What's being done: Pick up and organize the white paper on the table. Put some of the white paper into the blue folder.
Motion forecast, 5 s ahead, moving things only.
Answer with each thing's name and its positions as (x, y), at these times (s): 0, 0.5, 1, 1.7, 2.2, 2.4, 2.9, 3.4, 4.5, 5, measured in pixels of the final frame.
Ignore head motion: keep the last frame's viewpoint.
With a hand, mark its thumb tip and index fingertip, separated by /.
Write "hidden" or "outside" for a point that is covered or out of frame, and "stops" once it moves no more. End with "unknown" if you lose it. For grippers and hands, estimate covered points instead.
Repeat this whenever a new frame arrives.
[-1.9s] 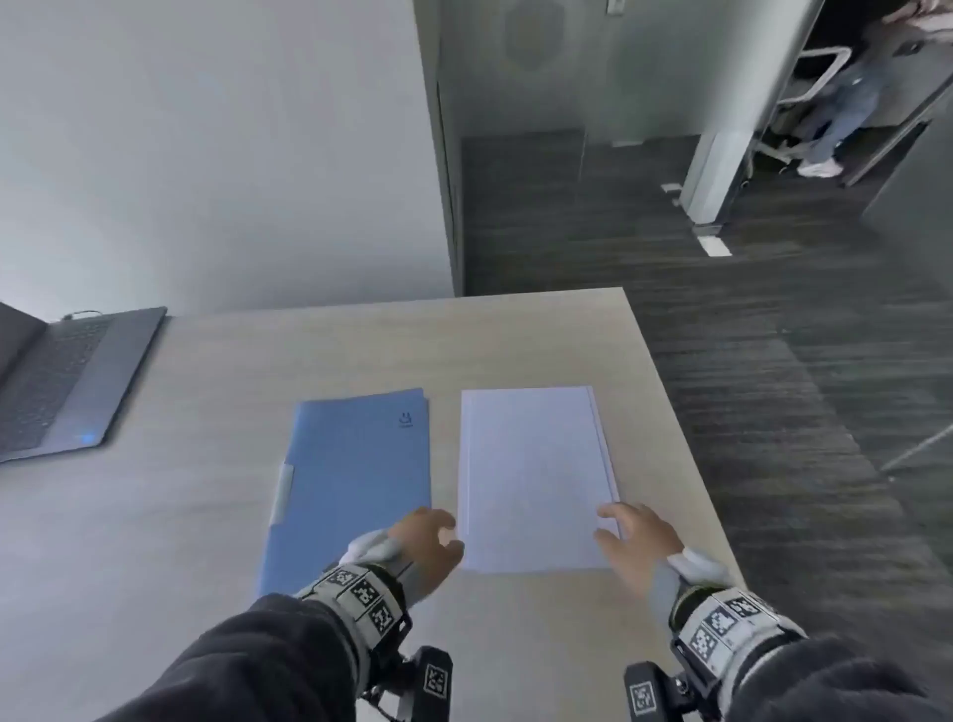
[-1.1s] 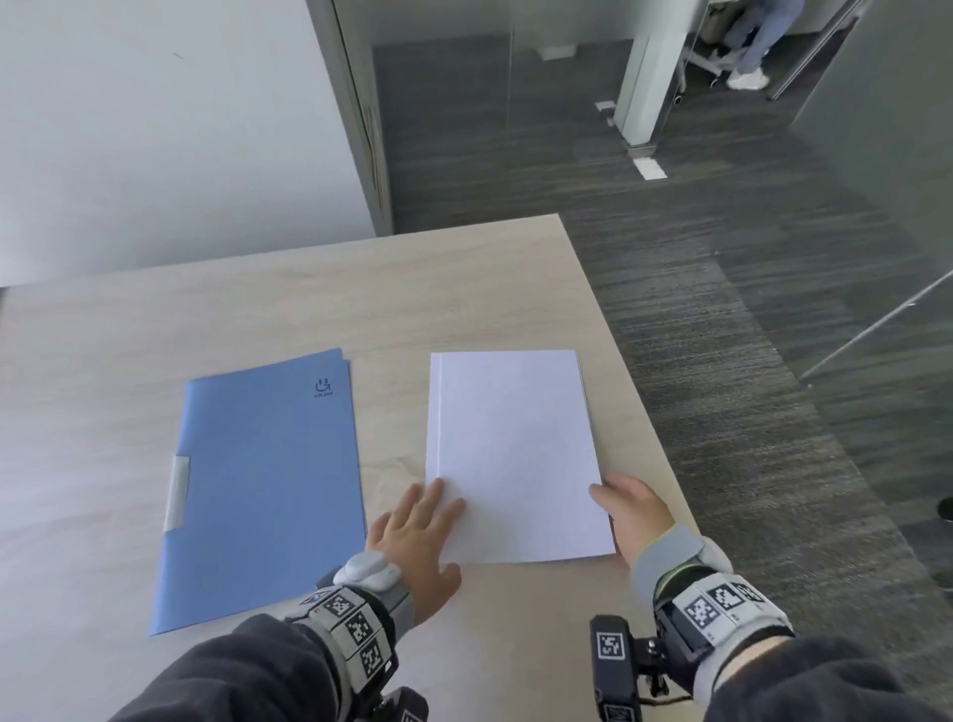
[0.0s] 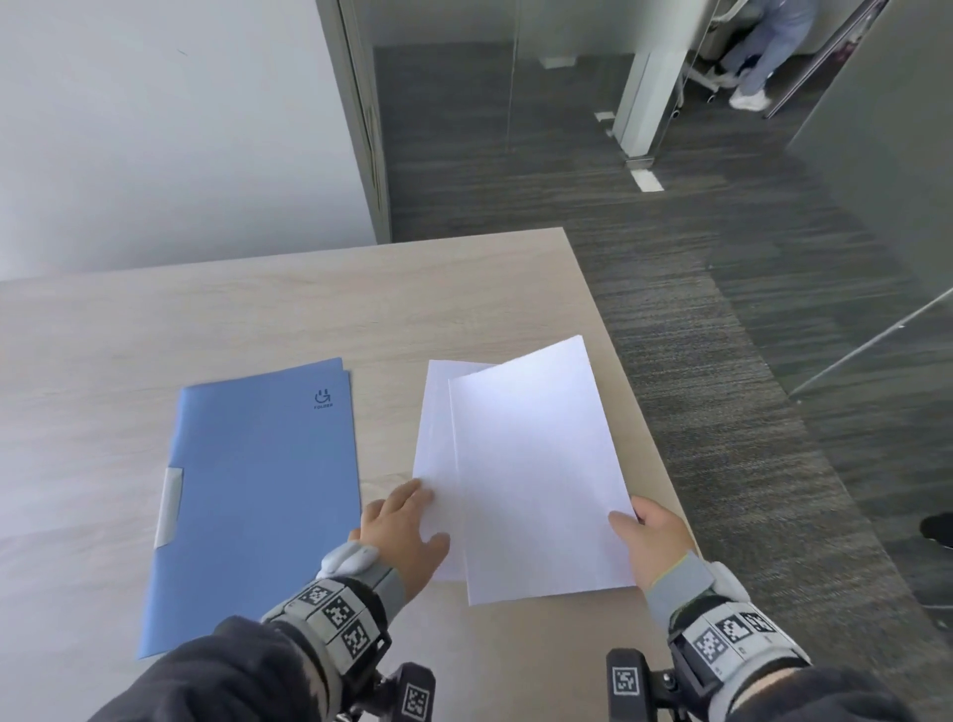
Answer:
white paper sheets: (539, 473) (516, 403) (527, 436) (542, 503) (517, 497) (523, 496) (531, 393) (540, 448) (331, 494) (283, 474)
left hand: (445, 526)/(431, 479) (445, 435)/(449, 423) (448, 460)/(459, 448) (447, 543)/(451, 479) (448, 536)/(452, 465) (454, 524)/(448, 456) (441, 425)/(446, 408) (460, 477)/(460, 459) (250, 536)/(253, 548) (159, 523)/(155, 494)
right hand: (616, 524)/(608, 530) (575, 489)/(565, 469) (565, 491)/(561, 485) (603, 535)/(594, 538) (574, 518)/(565, 508) (583, 522)/(571, 514) (585, 463)/(576, 443) (574, 493)/(575, 472) (400, 528)/(383, 515) (336, 509)/(329, 506)

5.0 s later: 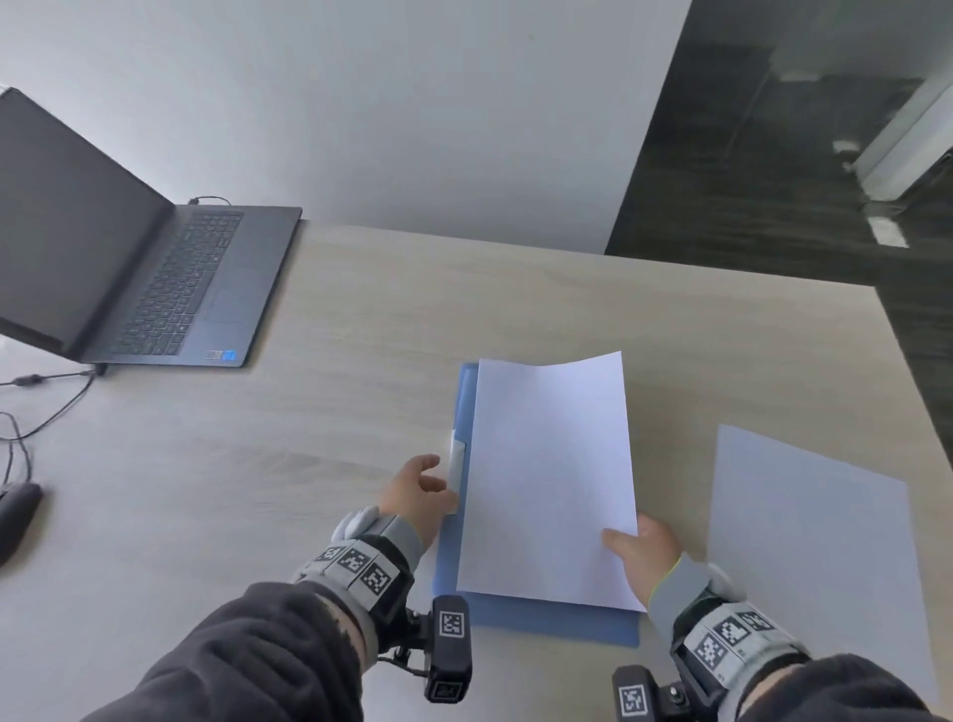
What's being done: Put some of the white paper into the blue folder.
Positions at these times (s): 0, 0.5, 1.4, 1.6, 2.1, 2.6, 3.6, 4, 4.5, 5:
white paper sheets: (549, 479) (548, 482) (544, 482) (564, 482) (710, 482) (647, 494) (528, 494) (528, 489) (527, 489) (566, 510)
blue folder with white clip: (465, 506) (452, 503) (436, 511) (436, 511) (436, 511) (553, 551) (471, 540) (475, 539) (470, 534) (524, 534)
left hand: (449, 493)/(438, 460) (444, 500)/(446, 466) (452, 520)/(462, 482) (492, 591)/(495, 510) (503, 614)/(498, 538) (443, 592)/(443, 513) (410, 609)/(415, 613) (412, 615)/(406, 611) (413, 617)/(414, 602) (455, 619)/(453, 532)
right hand: (605, 537)/(594, 530) (599, 534)/(595, 533) (601, 531)/(593, 522) (621, 536)/(610, 528) (742, 567)/(738, 543) (710, 563)/(700, 554) (580, 542)/(572, 527) (583, 536)/(574, 522) (579, 535)/(573, 522) (615, 514)/(612, 537)

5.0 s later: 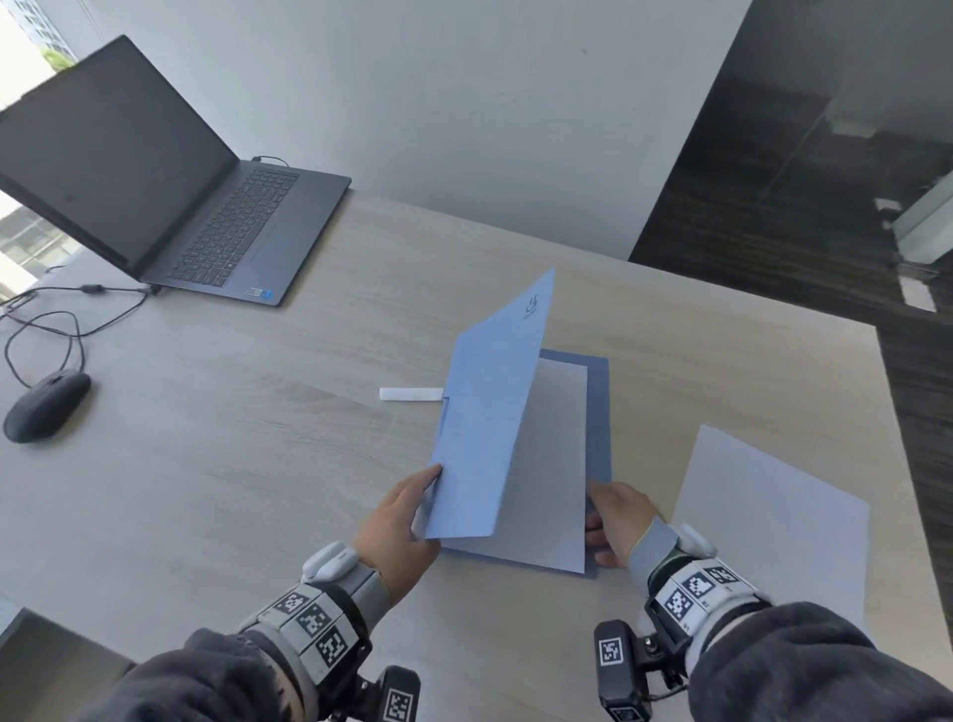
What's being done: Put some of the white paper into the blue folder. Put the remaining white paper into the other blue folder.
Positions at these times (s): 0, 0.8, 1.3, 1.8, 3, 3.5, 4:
blue folder with white clip: (499, 439) (520, 456) (520, 480) (497, 473) (394, 441) (378, 436) (369, 418)
left hand: (429, 539)/(440, 467) (437, 505)/(440, 474) (410, 463)/(405, 455) (410, 439)/(401, 431) (335, 432)/(327, 400) (312, 418)/(289, 383) (447, 434)/(449, 401)
right hand: (589, 482)/(583, 504) (597, 502)/(600, 490) (581, 495)/(570, 475) (560, 478)/(547, 460) (511, 461)/(508, 451) (553, 479)/(551, 467) (579, 501)/(588, 479)

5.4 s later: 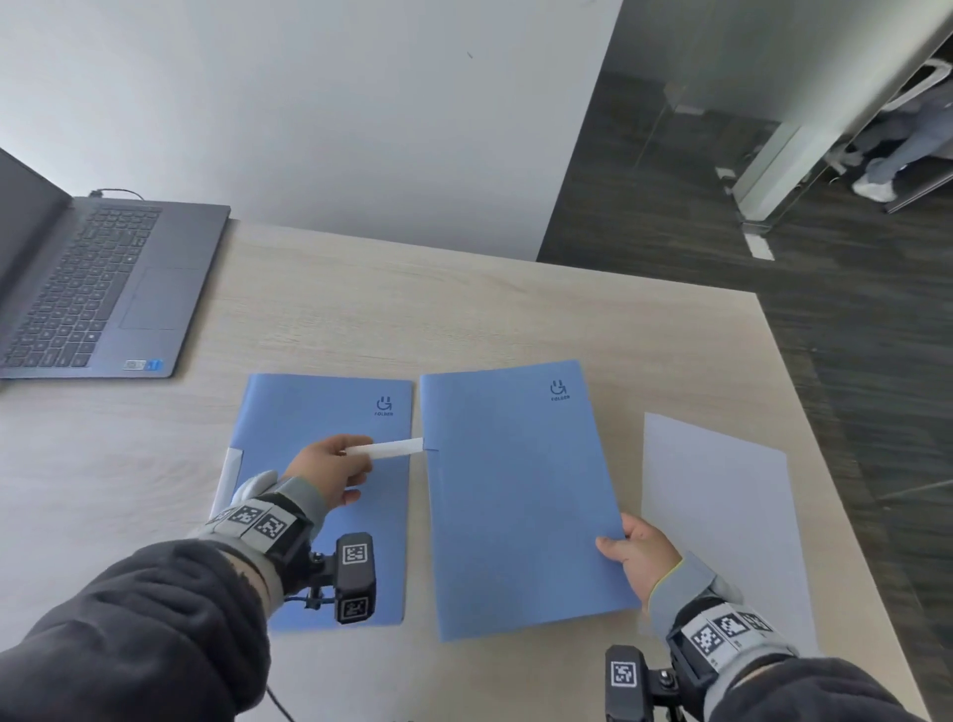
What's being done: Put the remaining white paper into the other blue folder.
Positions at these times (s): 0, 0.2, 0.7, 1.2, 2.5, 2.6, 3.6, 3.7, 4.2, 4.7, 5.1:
white paper sheets: (724, 529) (724, 529) (724, 529) (756, 554) (882, 612) (888, 590) (860, 575) (851, 571) (712, 552) (644, 498) (698, 461)
blue folder with white clip: (523, 497) (522, 500) (514, 494) (514, 494) (514, 494) (514, 494) (514, 494) (514, 494) (514, 494) (514, 494) (510, 476)
left hand: (361, 463)/(371, 448) (368, 459)/(359, 436) (496, 504)/(504, 496) (684, 586)/(679, 523) (852, 601)/(776, 560) (850, 585)/(785, 555) (803, 590)/(762, 559) (783, 575)/(755, 563) (602, 565)/(577, 526) (491, 616)/(479, 527) (451, 576)/(450, 497)
right hand: (598, 544)/(585, 524) (592, 553)/(580, 533) (625, 562)/(616, 562) (827, 635)/(808, 619) outside/(945, 636) (947, 652)/(935, 621) (867, 623)/(874, 630) (860, 621)/(860, 623) (750, 584)/(736, 568) (670, 537)/(663, 526) (693, 506)/(689, 507)

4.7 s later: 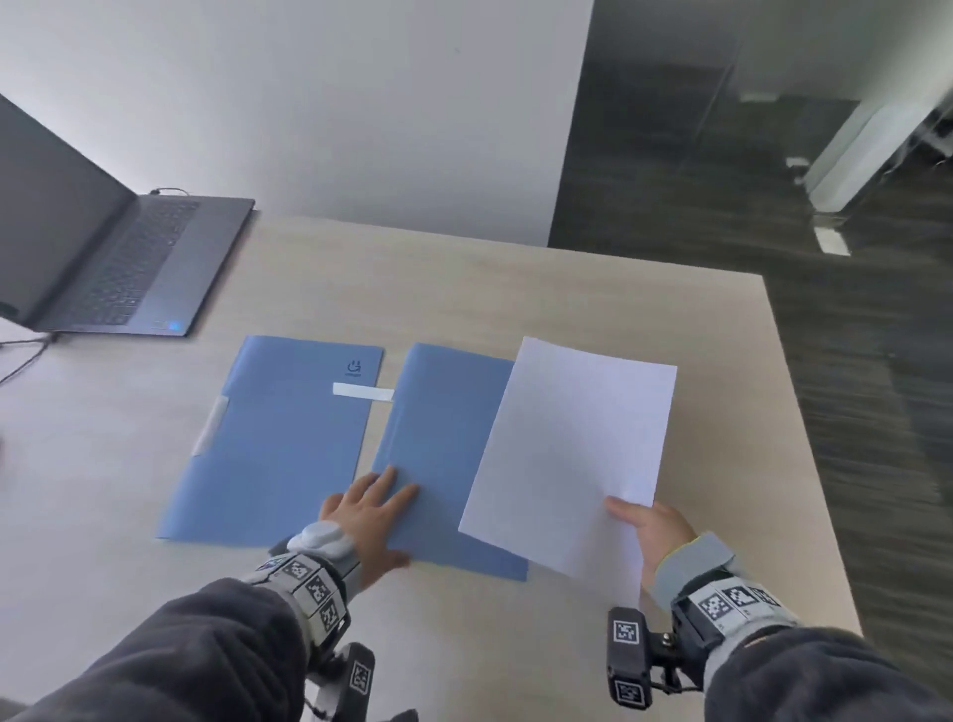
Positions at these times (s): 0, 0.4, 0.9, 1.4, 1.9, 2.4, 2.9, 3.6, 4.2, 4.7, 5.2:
white paper sheets: (573, 462) (636, 429) (480, 441) (449, 434) (444, 440) (460, 448) hidden hidden hidden hidden hidden
blue folder with white clip: (444, 454) (446, 431) (385, 415) (361, 407) (367, 408) (395, 408) (455, 448) (462, 452) (503, 493) (514, 518) (504, 510)
left hand: (413, 555)/(416, 477) (372, 510)/(384, 442) (335, 516)/(331, 526) (325, 501)/(312, 524) (324, 511)/(307, 521) (336, 517)/(329, 523) (364, 538)/(372, 475) (388, 474)/(387, 448) (419, 505)/(417, 489) (420, 476)/(413, 451) (410, 467)/(422, 477)
right hand: (600, 502)/(600, 494) (627, 474)/(632, 479) (518, 468)/(517, 460) (485, 456)/(485, 451) (478, 460)/(480, 459) (492, 441)/(506, 469) (566, 441)/(554, 465) (546, 475)/(539, 478) (562, 508)/(551, 487) (579, 525)/(564, 503) (567, 518)/(554, 495)

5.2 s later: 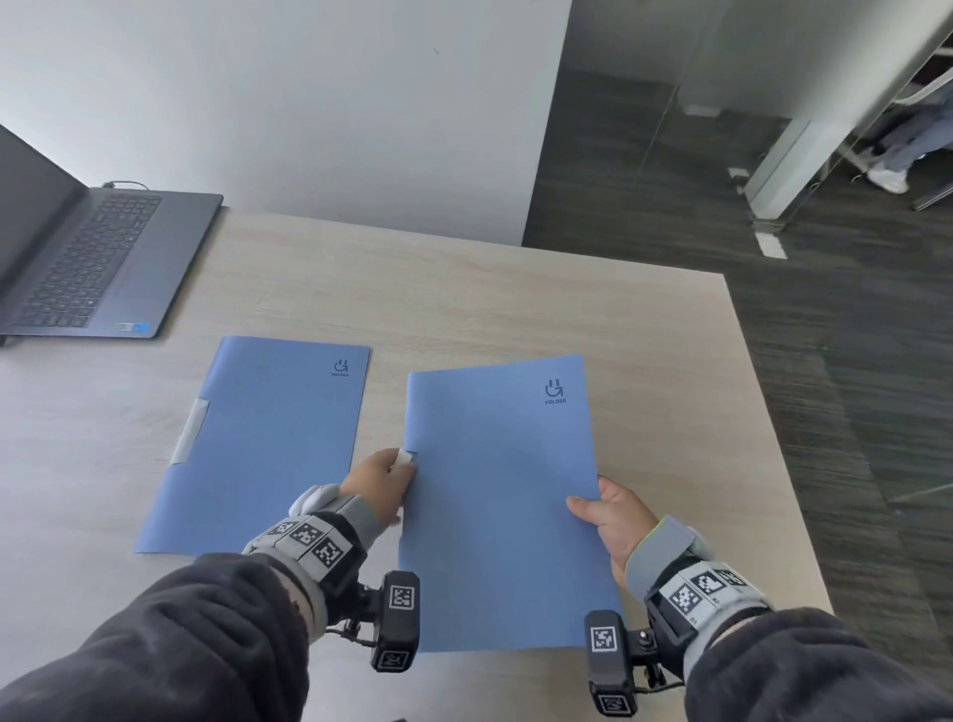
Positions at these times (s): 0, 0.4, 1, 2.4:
blue folder with white clip: (503, 502) (472, 484) (299, 443) (481, 455)
left hand: (410, 463)/(422, 473) (404, 472)/(407, 452) (229, 471)/(216, 440) (412, 480)/(404, 452)
right hand: (566, 505)/(553, 483) (535, 485)/(522, 461) (366, 445)/(361, 439) (538, 471)/(546, 459)

